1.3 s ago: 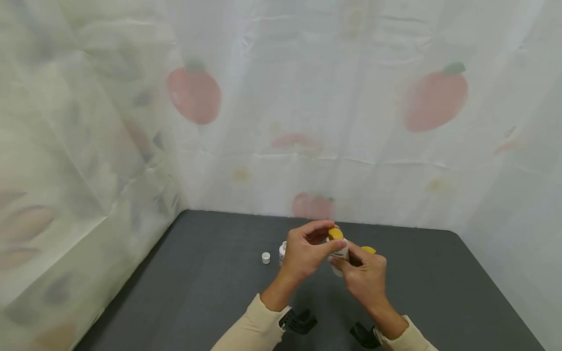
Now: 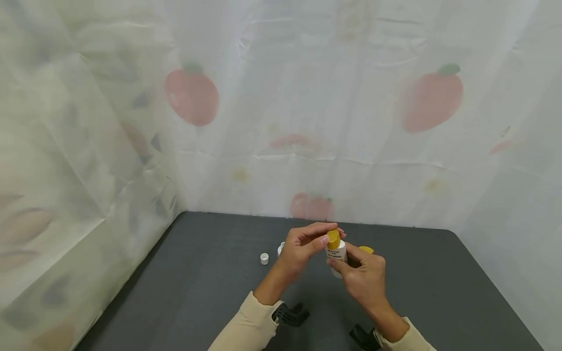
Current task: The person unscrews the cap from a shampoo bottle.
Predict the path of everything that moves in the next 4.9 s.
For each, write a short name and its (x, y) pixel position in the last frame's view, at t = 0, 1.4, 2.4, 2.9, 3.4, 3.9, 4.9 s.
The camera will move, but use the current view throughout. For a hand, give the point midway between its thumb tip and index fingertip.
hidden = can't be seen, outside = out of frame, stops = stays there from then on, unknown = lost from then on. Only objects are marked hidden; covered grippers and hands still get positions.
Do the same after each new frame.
white oval shampoo bottle: (336, 256) (335, 260) (335, 265) (336, 263) (339, 264) (337, 266) (342, 268)
left hand: (329, 234) (335, 241) (337, 247) (332, 245) (334, 245) (340, 249) (346, 250)
right hand: (325, 252) (322, 257) (323, 262) (323, 260) (325, 260) (324, 266) (328, 265)

